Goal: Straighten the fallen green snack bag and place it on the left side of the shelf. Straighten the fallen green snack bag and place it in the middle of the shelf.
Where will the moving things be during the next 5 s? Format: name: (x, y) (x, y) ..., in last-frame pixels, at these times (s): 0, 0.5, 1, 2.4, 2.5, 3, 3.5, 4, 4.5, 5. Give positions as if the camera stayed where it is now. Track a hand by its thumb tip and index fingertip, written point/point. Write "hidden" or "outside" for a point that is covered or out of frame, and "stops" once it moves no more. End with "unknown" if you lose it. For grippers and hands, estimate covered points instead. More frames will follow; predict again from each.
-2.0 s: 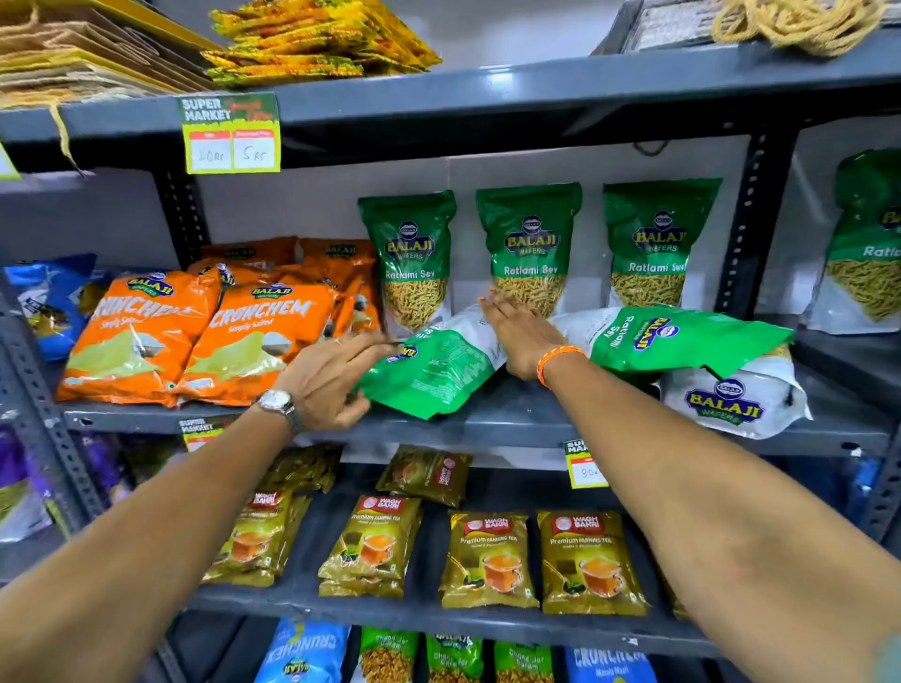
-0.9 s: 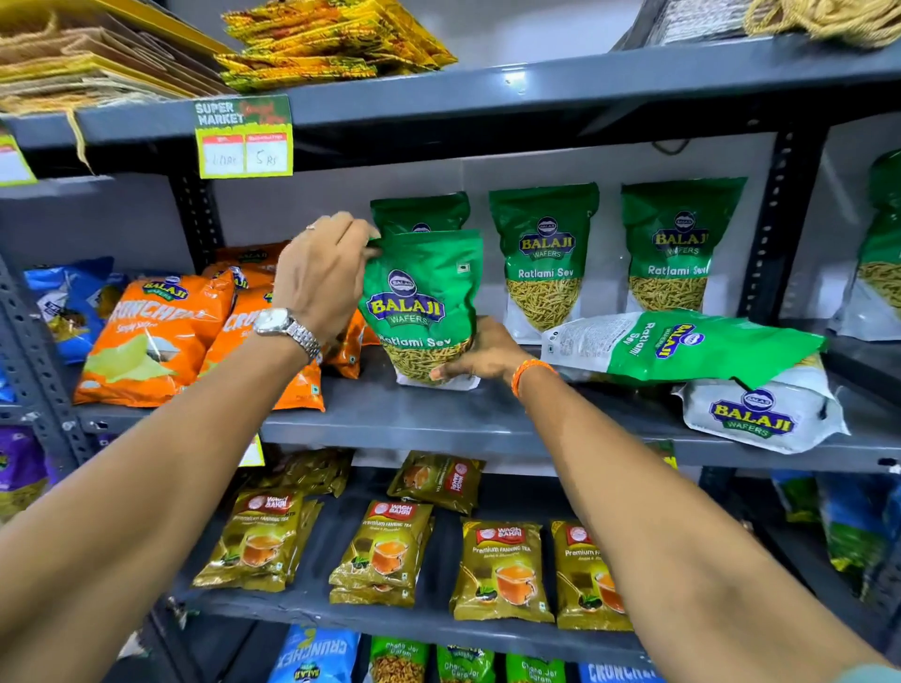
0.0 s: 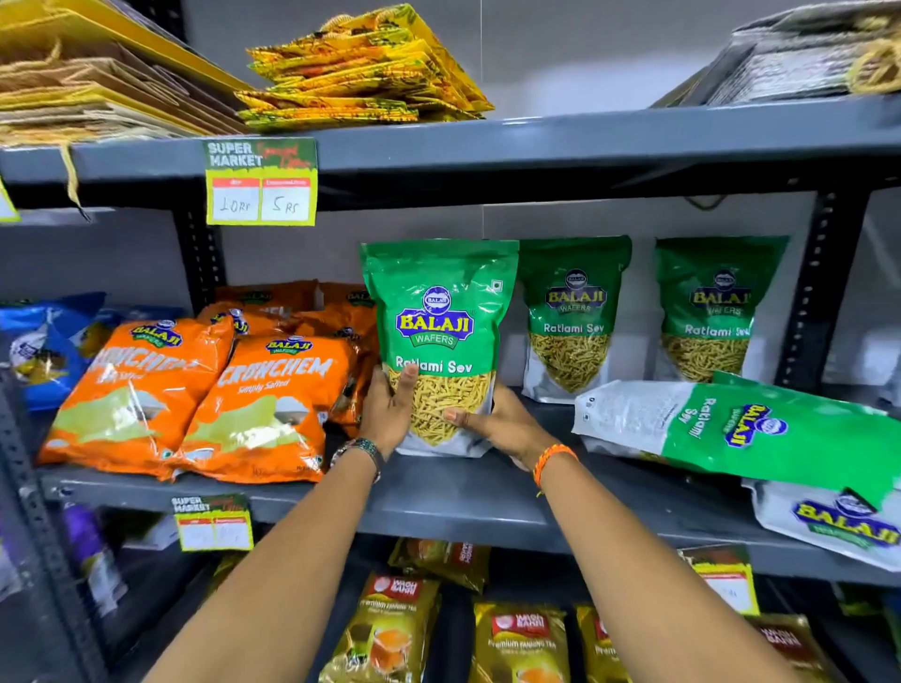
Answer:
green Balaji Ratlami Sev bag: (439, 345) (398, 299) (364, 235) (170, 302) stops
green Balaji Ratlami Sev bag: (732, 430) (732, 430) (732, 430) (456, 294) (462, 291) (571, 292) (627, 287) (591, 277) (570, 246) (560, 220)
left hand: (416, 363)/(406, 366) (373, 319)/(368, 317) (339, 254)/(337, 266) (428, 374)/(419, 305) (443, 380)/(427, 309) (544, 399)/(521, 355) (612, 381)/(570, 340) (568, 374)/(536, 338) (544, 349)/(516, 309) (533, 331)/(505, 287)
right hand: (445, 420)/(452, 389) (399, 367)/(420, 338) (370, 308)/(397, 280) (540, 303)/(522, 299) (531, 281)/(515, 277) (549, 226)/(542, 215) (617, 323)/(643, 307) (569, 337)/(602, 322) (547, 311)/(597, 298) (538, 290)/(589, 280)

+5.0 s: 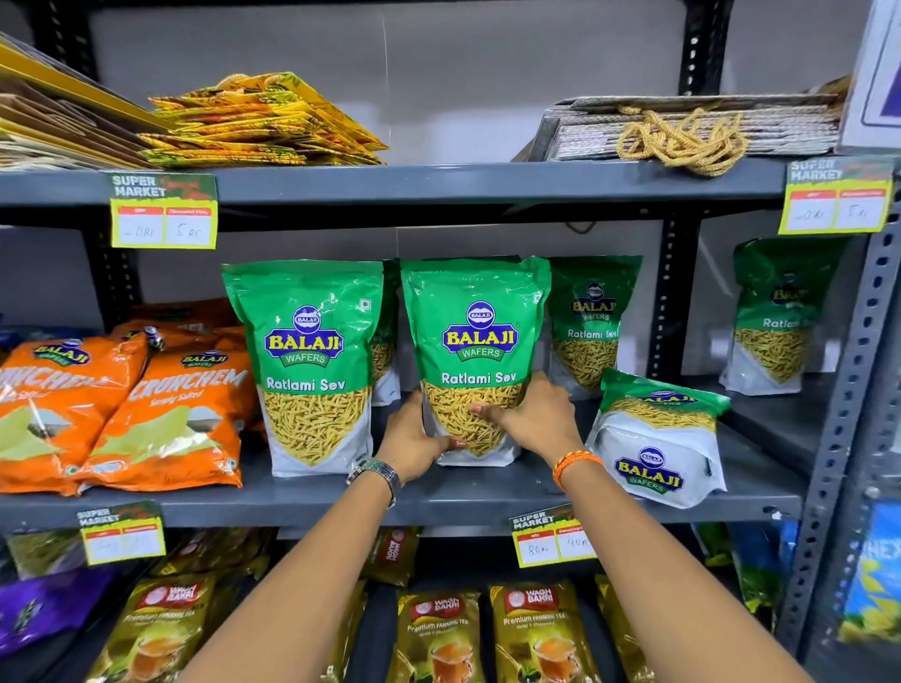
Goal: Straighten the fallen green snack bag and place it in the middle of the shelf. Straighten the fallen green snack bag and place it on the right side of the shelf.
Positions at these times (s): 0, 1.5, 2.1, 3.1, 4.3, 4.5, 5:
green Balaji Ratlami Sev bag: (476, 362) (487, 444) stops
green Balaji Ratlami Sev bag: (657, 437) (556, 410) (606, 447) (572, 397) (622, 339) (634, 348) (797, 431)
left hand: (467, 446)/(436, 396) (539, 438)/(486, 408) (605, 539)/(554, 488) (578, 486)/(531, 446) (624, 426)/(582, 369) (638, 438)/(595, 377) (594, 410)/(548, 348)
right hand: (468, 405)/(520, 389) (570, 400)/(575, 394) (626, 463)/(657, 417) (594, 467)/(607, 427) (645, 406)/(659, 372) (659, 415)/(674, 382) (729, 397)/(794, 363)

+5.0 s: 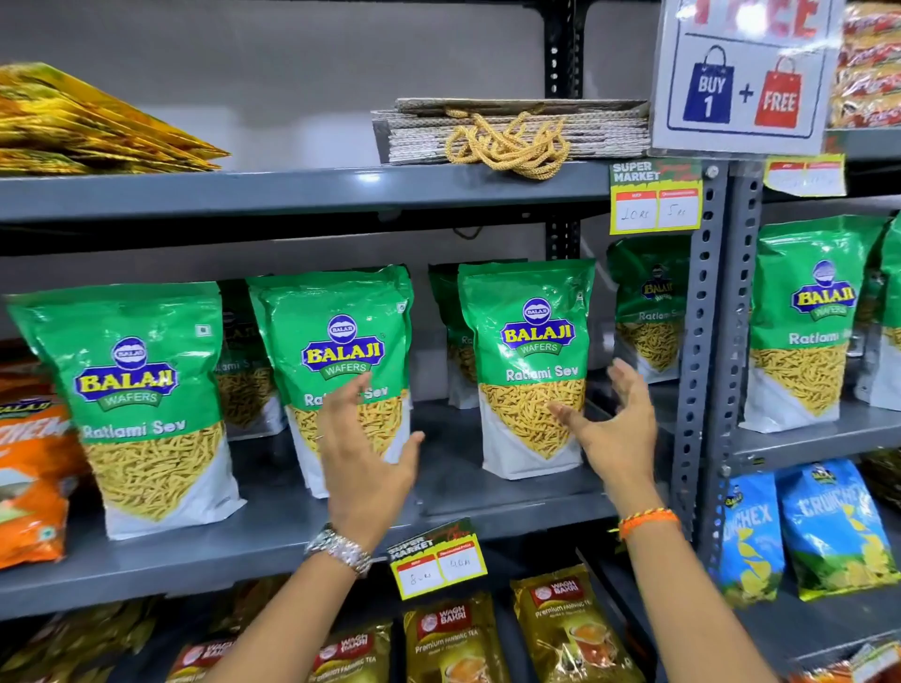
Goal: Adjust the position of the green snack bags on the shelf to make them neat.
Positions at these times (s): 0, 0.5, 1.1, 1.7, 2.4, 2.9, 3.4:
green Balaji Ratlami Sev bag: (139, 408) (139, 408) (139, 408) (139, 408) (139, 408) (139, 408) (206, 438)
green Balaji Ratlami Sev bag: (342, 377) (418, 435) (431, 446) (322, 438) (310, 434) (379, 425) (379, 425)
left hand: (421, 436)/(366, 378) (414, 535)/(356, 418) (409, 544)/(352, 435) (313, 543)/(238, 427) (291, 554)/(187, 433) (207, 543)/(92, 441) (219, 545)/(147, 443)
right hand: (549, 408)/(605, 371) (433, 503)/(488, 443) (429, 521)/(460, 465) (338, 521)/(376, 456) (322, 516)/(389, 443) (235, 522)/(292, 444) (267, 523)/(309, 449)

